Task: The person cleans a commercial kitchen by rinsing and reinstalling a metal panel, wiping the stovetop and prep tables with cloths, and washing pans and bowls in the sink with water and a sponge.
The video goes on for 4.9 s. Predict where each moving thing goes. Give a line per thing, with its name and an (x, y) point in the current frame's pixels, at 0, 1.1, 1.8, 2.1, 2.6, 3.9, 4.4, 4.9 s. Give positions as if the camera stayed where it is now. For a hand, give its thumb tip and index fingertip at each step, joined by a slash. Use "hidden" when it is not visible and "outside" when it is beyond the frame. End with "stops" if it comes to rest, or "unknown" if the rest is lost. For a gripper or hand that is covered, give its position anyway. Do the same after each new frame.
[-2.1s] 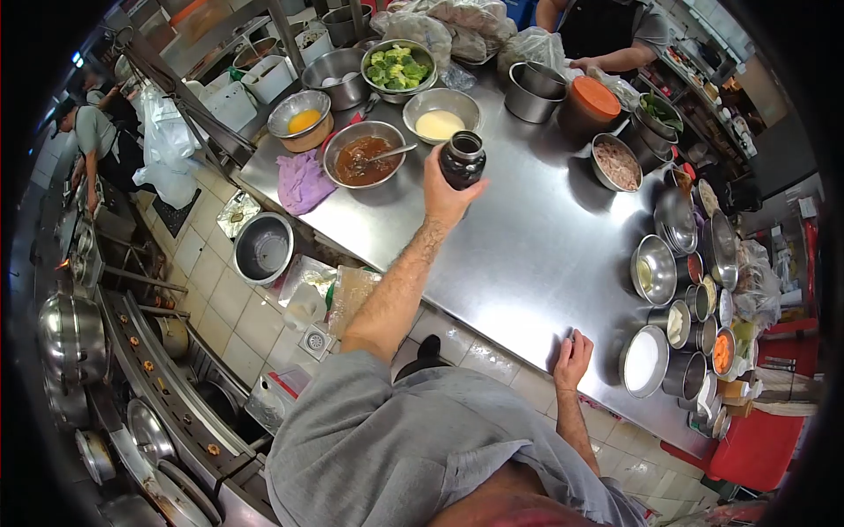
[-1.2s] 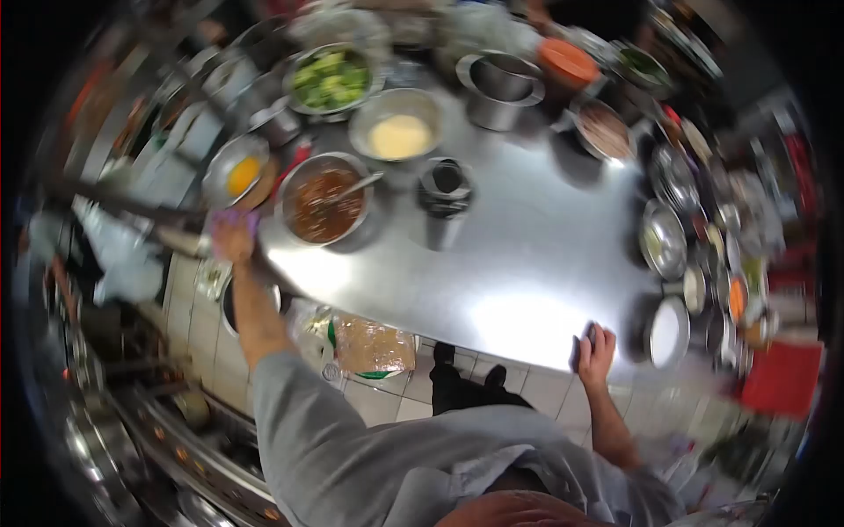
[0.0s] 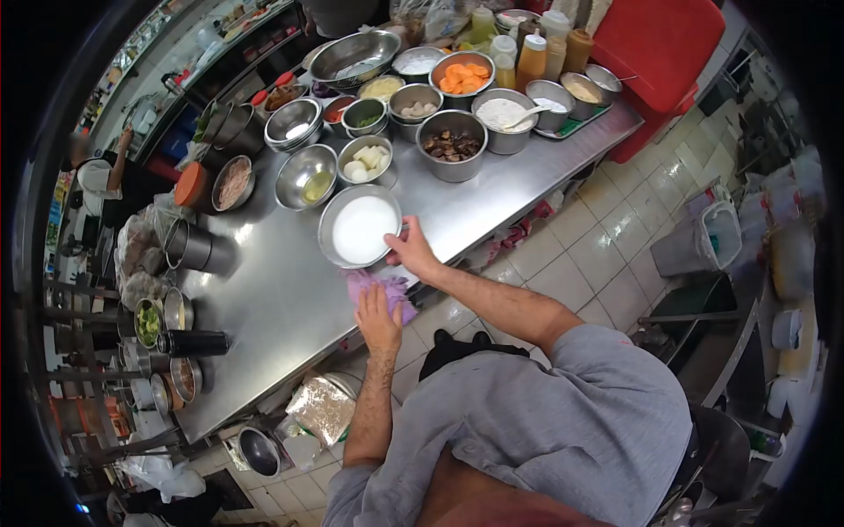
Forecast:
purple cloth: (380, 292) (601, 129) (580, 146) (482, 239) (439, 229) (439, 229) (439, 229) hidden
left hand: (398, 304)/(379, 286) (447, 239)/(433, 236) (516, 356)/(512, 362) (515, 379)/(509, 381) (528, 409)/(531, 411) (544, 392)/(542, 397) (587, 414)/(588, 415) (608, 437)/(610, 432)
right hand: (386, 236)/(397, 223) (612, 126)/(610, 119) (588, 153)/(586, 147) (505, 225)/(496, 224) (506, 78)/(497, 66) (480, 276)/(465, 280) (493, 409)/(484, 415) (461, 422)/(458, 422)

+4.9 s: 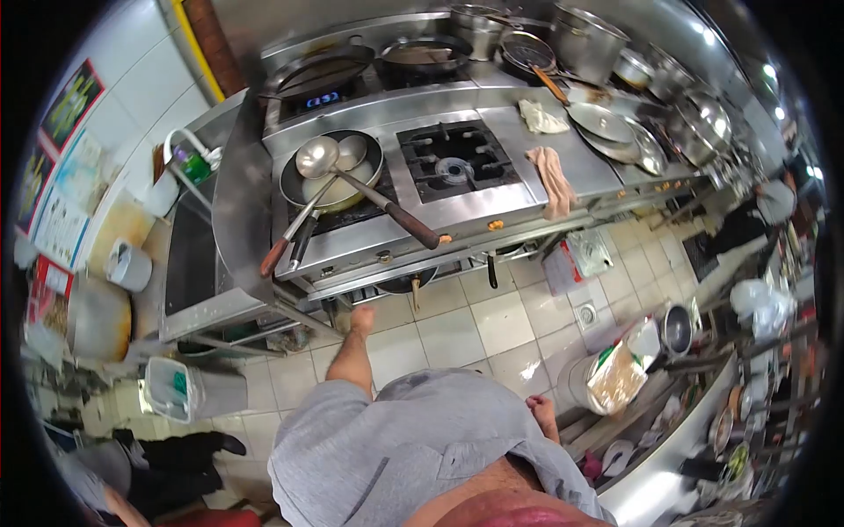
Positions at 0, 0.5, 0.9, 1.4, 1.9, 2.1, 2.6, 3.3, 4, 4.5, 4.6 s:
left hand: (377, 309)/(371, 309) (391, 252)/(375, 255) (389, 255)/(387, 257) (390, 258)/(382, 256) (391, 254)/(383, 256) (392, 258)/(384, 257) (268, 328)/(269, 330) (180, 321)/(177, 317) (158, 316)/(158, 316) (175, 277)/(173, 268) (179, 261)/(173, 248)
right hand: (528, 398)/(529, 396) (561, 382)/(560, 382) (542, 370)/(542, 370) (535, 364)/(535, 364) (526, 371)/(527, 372) (508, 373)/(509, 374) (446, 345)/(447, 345) (190, 284)/(195, 280) (254, 235)/(261, 235) (254, 245)/(253, 240) (242, 232)/(244, 227)

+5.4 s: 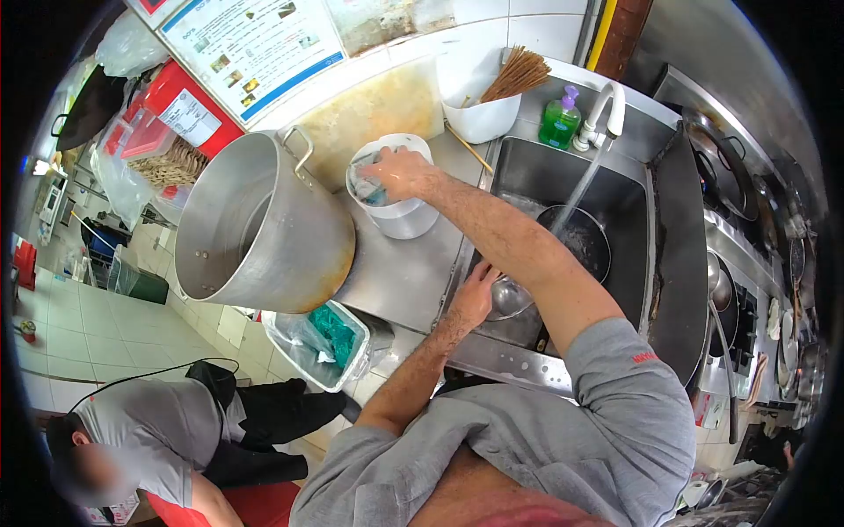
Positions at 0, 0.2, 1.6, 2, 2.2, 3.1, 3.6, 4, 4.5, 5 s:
empty steel bowl: (505, 292) (505, 288) (508, 285) (505, 288) (506, 283) (572, 253) (588, 228) (568, 253) (526, 256) (515, 242)
grey-green scouring pad: (371, 182) (357, 154) (377, 167) (388, 152) (410, 119) (585, 248) (562, 218) (598, 221) (558, 228) (407, 166)
left hand: (485, 289)/(499, 265) (481, 280)/(491, 254) (482, 280)/(480, 247) (479, 284)/(479, 250) (477, 287)/(480, 253) (550, 243)/(549, 240) (568, 215)/(564, 207) (545, 258)/(544, 249) (504, 268)/(495, 257) (497, 249)/(487, 237)
right hand: (392, 191)/(365, 174) (382, 157)/(361, 138) (364, 145)/(380, 140) (386, 148)/(381, 135) (417, 117)/(408, 98) (569, 253)/(571, 240) (551, 221)/(556, 210) (607, 223)/(601, 215) (571, 224)/(580, 210) (503, 157)/(516, 136)

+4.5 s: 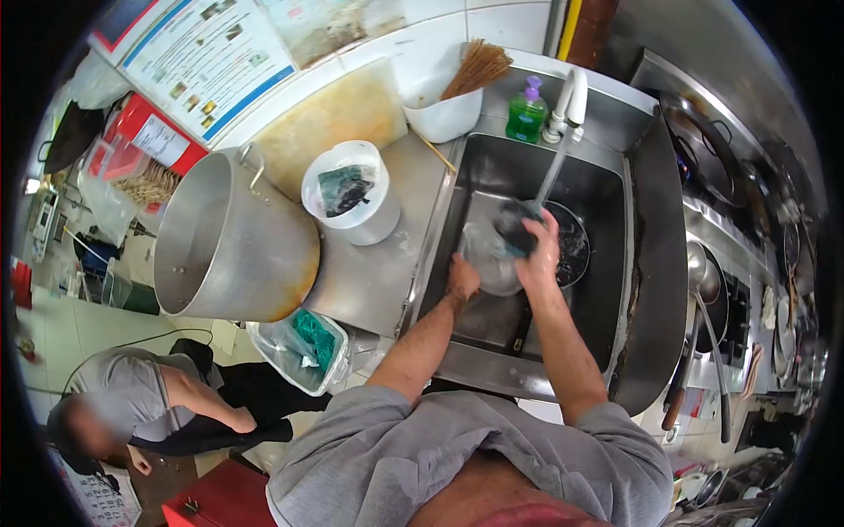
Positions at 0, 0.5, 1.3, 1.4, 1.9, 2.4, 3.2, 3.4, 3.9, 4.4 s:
empty steel bowl: (493, 256) (481, 241) (549, 217) (556, 215) (537, 197) (537, 236) (564, 217) (552, 208) (558, 197) (495, 290)
grey-green scouring pad: (517, 227) (354, 175) hidden hidden hidden hidden hidden hidden hidden hidden
left hand: (471, 269)/(462, 257) (464, 250)/(454, 238) (575, 159)/(578, 160) (581, 174)/(584, 170) (524, 170)/(522, 161) (437, 264)/(402, 242) (556, 190)/(552, 185) (538, 188)/(530, 183) (544, 183)/(548, 176) (467, 286)/(472, 282)
right hand: (528, 222)/(540, 206) (452, 156)/(466, 134) (548, 240)/(545, 237) (553, 237)/(552, 234) (563, 203)/(564, 196) (563, 238)/(561, 234) (562, 180)/(556, 174) (552, 163)/(550, 156) (580, 135)/(586, 124) (575, 133)/(573, 136)

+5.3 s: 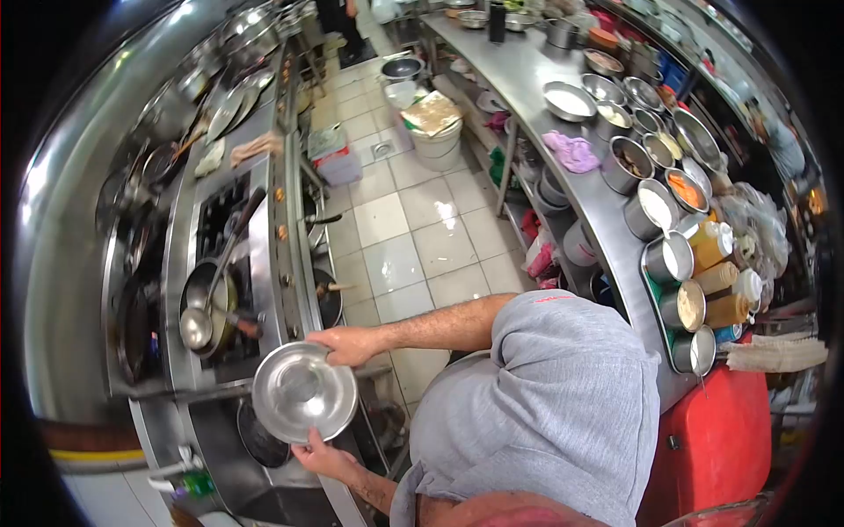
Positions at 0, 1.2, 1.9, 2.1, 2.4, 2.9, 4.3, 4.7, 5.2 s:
left hand: (309, 429)/(303, 430) (392, 310)/(390, 316) (380, 468)/(383, 470) (359, 524)/(364, 523) (382, 522)/(385, 521) outside outside outside outside
right hand: (330, 363)/(309, 352) (608, 62)/(601, 64) (350, 419)/(347, 419) (310, 495)/(304, 492) outside outside outside outside outside

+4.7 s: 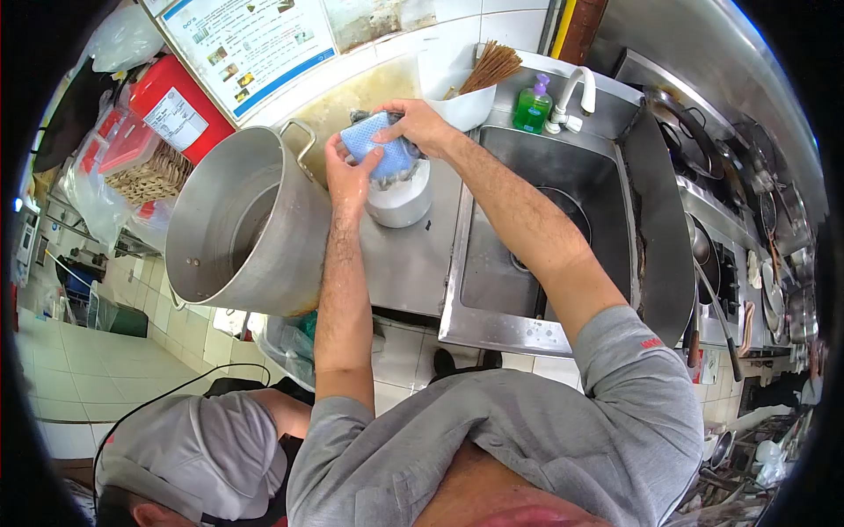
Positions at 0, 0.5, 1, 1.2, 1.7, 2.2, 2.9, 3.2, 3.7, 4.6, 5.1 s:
dark green scouring pad: (404, 142) (450, 106) (571, 194) (605, 243) (602, 262) (556, 243) (506, 249) (551, 234) hidden hidden hidden
blue sponge: (377, 145) (367, 142) (583, 192) (616, 241) (612, 251) (571, 252) (501, 253) (552, 229) (535, 290) (639, 222) (583, 260)
black frying pan: (558, 221) (558, 221) (558, 221) (553, 227) (563, 224) (531, 231) (538, 232) (527, 251) (527, 264) (589, 235) (546, 218)
left hand: (381, 149)/(344, 133) (371, 140)/(344, 138) (557, 223)/(546, 217) (578, 285)/(570, 293) (579, 257)/(572, 259) (534, 301)/(529, 298) (541, 319)/(532, 311) (534, 329)/(525, 324) (524, 329)/(511, 321) (576, 316)/(569, 307) (543, 291)/(537, 285)
right hand: (379, 139)/(374, 119) (465, 109)/(459, 93) (575, 184)/(569, 184) (611, 231)/(606, 229) (609, 258)/(610, 250) (567, 235)/(559, 226) (502, 228)/(501, 208) (525, 239)/(521, 224) (527, 273)/(511, 275) (635, 210)/(633, 205) (593, 237)/(591, 235)

